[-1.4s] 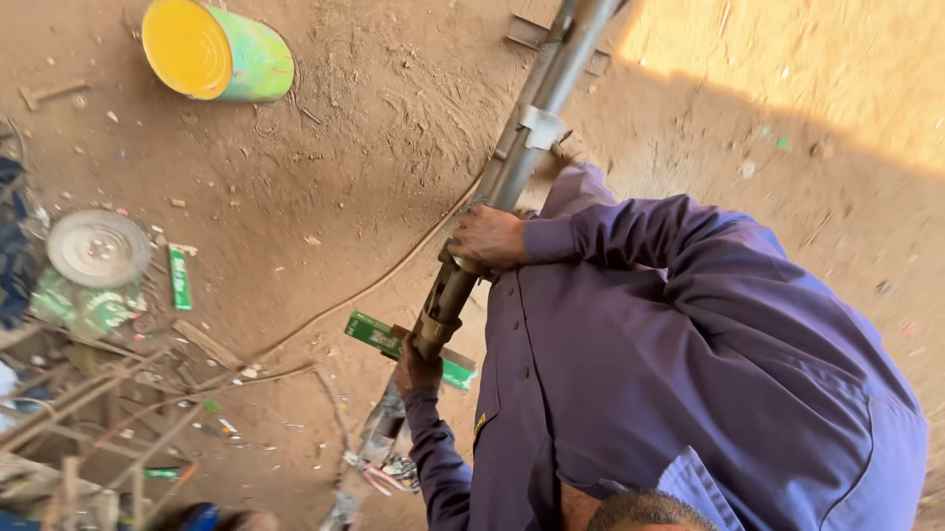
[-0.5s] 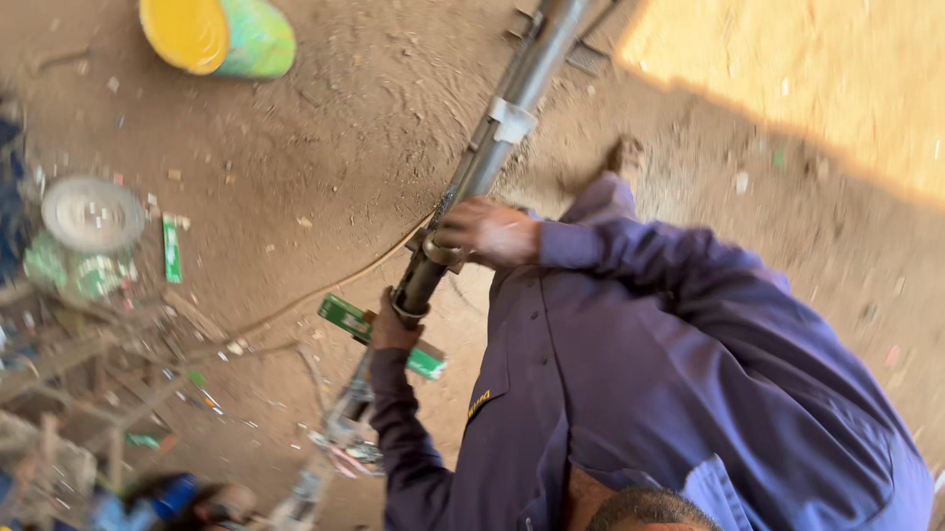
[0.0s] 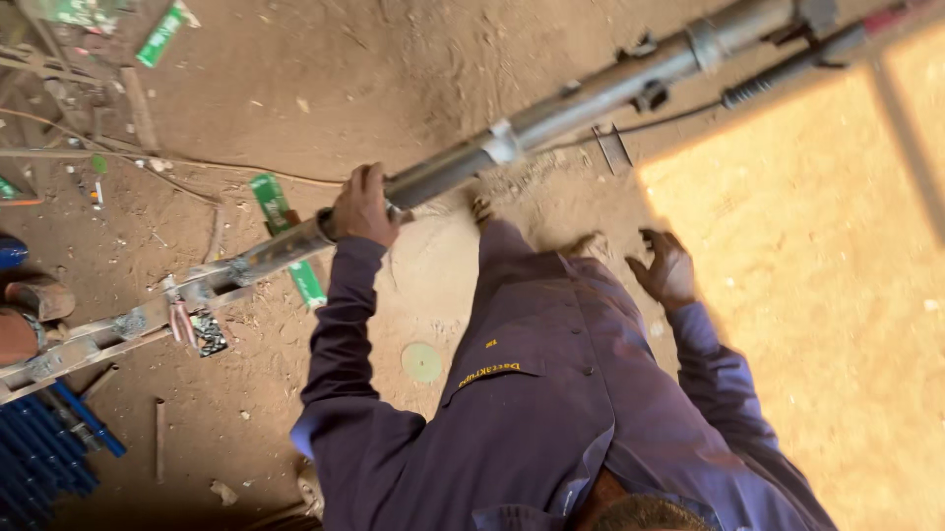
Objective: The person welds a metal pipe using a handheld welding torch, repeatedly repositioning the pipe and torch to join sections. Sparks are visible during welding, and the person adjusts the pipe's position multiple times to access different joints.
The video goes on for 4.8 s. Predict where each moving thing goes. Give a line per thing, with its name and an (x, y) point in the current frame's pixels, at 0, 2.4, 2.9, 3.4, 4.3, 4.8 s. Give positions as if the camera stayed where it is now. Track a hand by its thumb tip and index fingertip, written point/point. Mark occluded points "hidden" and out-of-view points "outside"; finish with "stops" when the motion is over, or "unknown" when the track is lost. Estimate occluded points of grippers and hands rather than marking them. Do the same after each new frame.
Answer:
steel pipe with collars and end plate: (539, 124) hidden (521, 133) stops
red and black welding electrode holder: (820, 53) (942, 233) (830, 206) (815, 190) (826, 179) (823, 173)
black welding cable: (569, 143) (636, 231) (603, 263) (591, 247) (605, 265) (607, 266)
right hand: (626, 259)/(640, 229) (868, 293)/(921, 237) (765, 263)/(834, 217) (753, 246)/(822, 206) (775, 233)/(841, 206) (769, 229)/(833, 205)

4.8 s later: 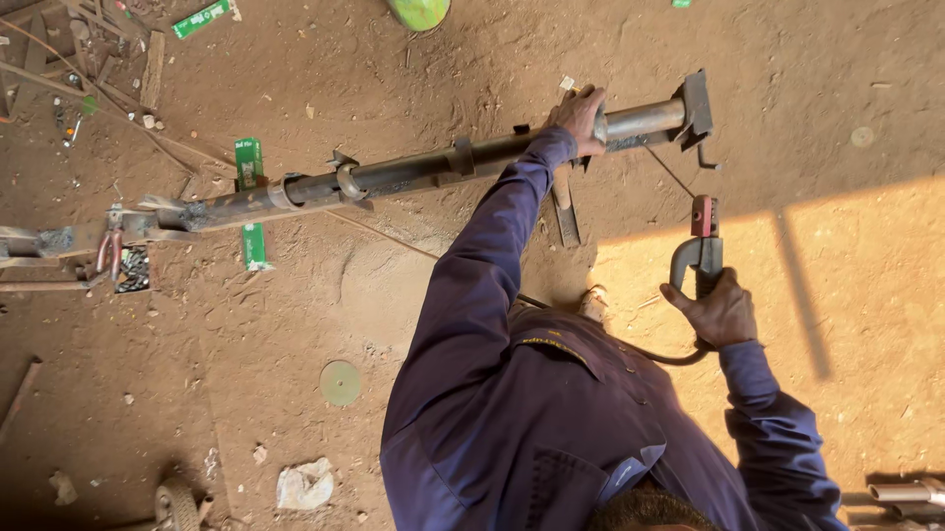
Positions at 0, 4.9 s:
red and black welding electrode holder: (704, 251) (699, 302)
black welding cable: (532, 301) (562, 273)
right hand: (662, 291)/(714, 287) (664, 338)/(685, 307)

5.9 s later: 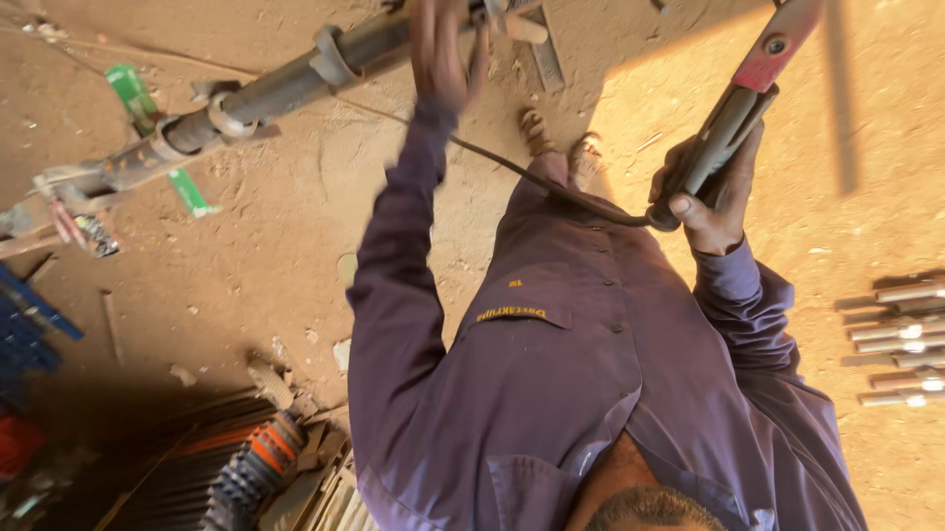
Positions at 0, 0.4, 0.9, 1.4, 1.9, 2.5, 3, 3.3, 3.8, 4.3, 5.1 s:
red and black welding electrode holder: (735, 111) (769, 31) outside outside outside outside outside outside (714, 8) (667, 99) (643, 100)
black welding cable: (502, 162) (515, 168) (567, 156) (625, 136) (630, 145) (626, 152) (628, 154) (618, 154) (554, 208) (537, 242) (535, 252)
right hand: (668, 196)/(734, 111) (722, 155)/(781, 15) outside outside outside outside outside outside (700, 110)/outside (642, 169)/(700, 65) (620, 166)/(681, 65)

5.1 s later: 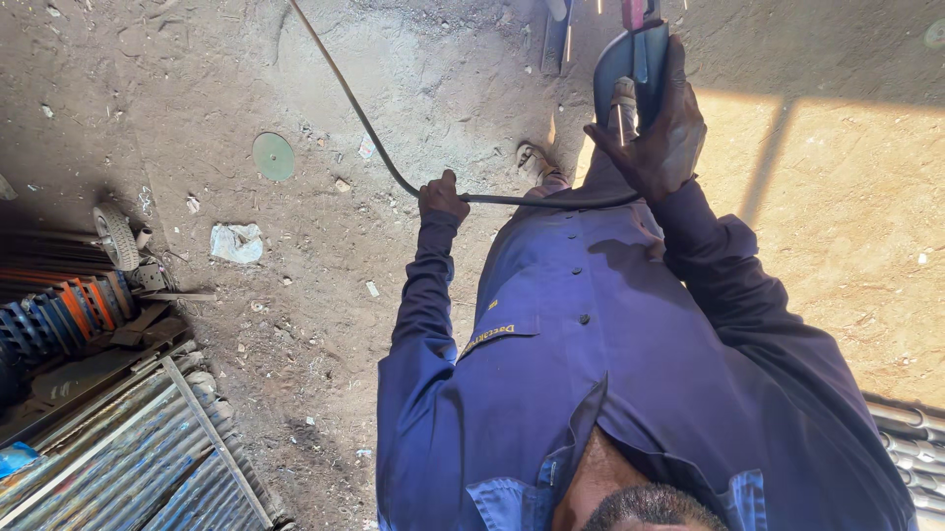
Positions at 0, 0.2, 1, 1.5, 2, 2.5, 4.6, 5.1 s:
red and black welding electrode holder: (638, 66) (636, 66) (642, 66) (637, 53) (709, 132) (727, 204) outside outside
black welding cable: (472, 198) (473, 199) (475, 200) (473, 194) (469, 210) (466, 187) outside outside
left hand: (465, 194)/(454, 182) (465, 198)/(454, 185) (468, 198)/(458, 186) (463, 190)/(457, 175) (461, 201)/(457, 189) (471, 189)/(465, 161) unknown
right hand: (589, 128)/(685, 44) (589, 130)/(680, 42) (596, 125)/(682, 45) (594, 115)/(683, 32) (664, 169)/(744, 121) (698, 222)/(757, 199) outside outside

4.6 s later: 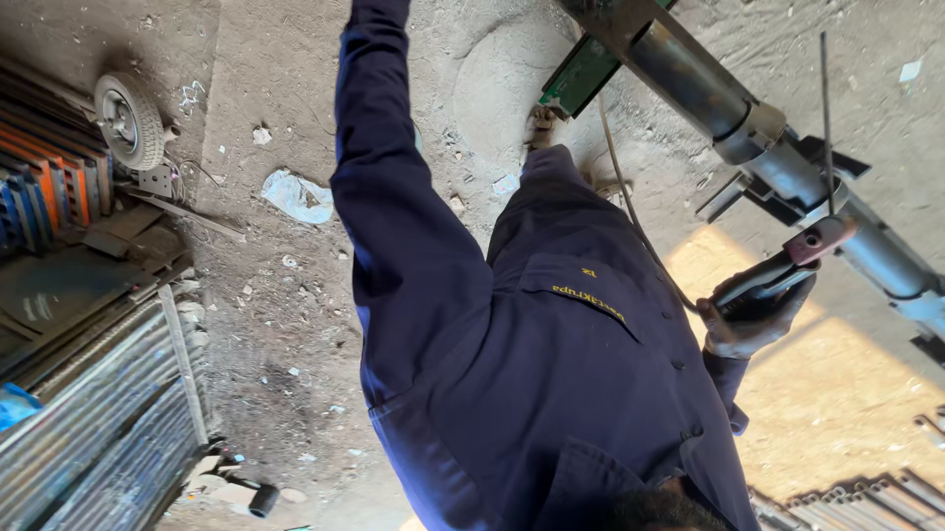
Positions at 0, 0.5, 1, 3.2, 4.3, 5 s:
steel pipe with collars and end plate: (853, 221) (853, 221) (853, 221) hidden (843, 244) (822, 224)
red and black welding electrode holder: (775, 273) (773, 282) (761, 311) (787, 402) (796, 362) (796, 367)
black welding cable: (635, 221) (638, 211) (727, 231) (801, 322) (777, 287) (771, 281)
right hand: (701, 296)/(807, 263) (692, 305)/(805, 269) (696, 322)/(769, 297) (749, 379)/(793, 415) (742, 319)/(811, 394) (745, 320)/(802, 397)

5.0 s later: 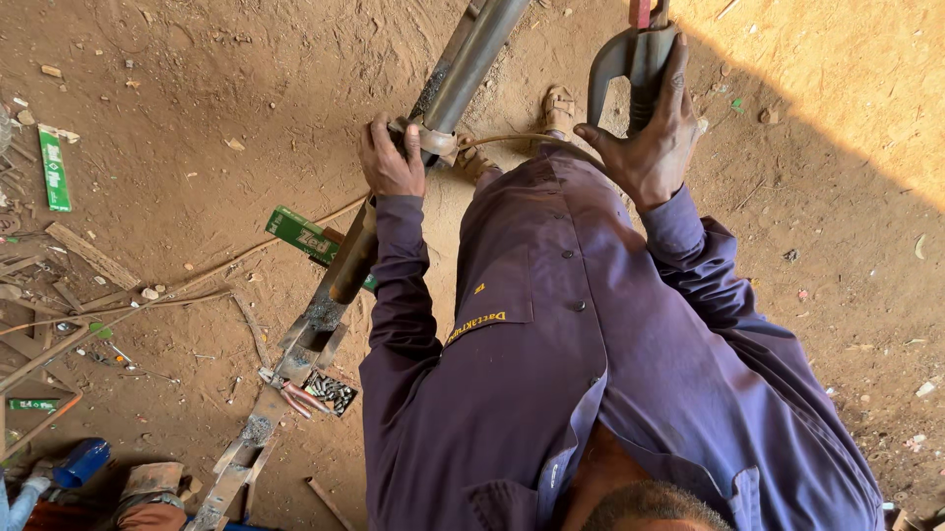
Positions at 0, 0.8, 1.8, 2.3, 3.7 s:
steel pipe with collars and end plate: (481, 44) (484, 39) (485, 32) (485, 35) (497, 18)
red and black welding electrode holder: (642, 62) (633, 56) (629, 57) (628, 60) (616, 55)
right hand: (577, 135)/(689, 50) (569, 128)/(675, 39) (565, 129)/(672, 40) (568, 130)/(672, 41) (563, 128)/(666, 29)

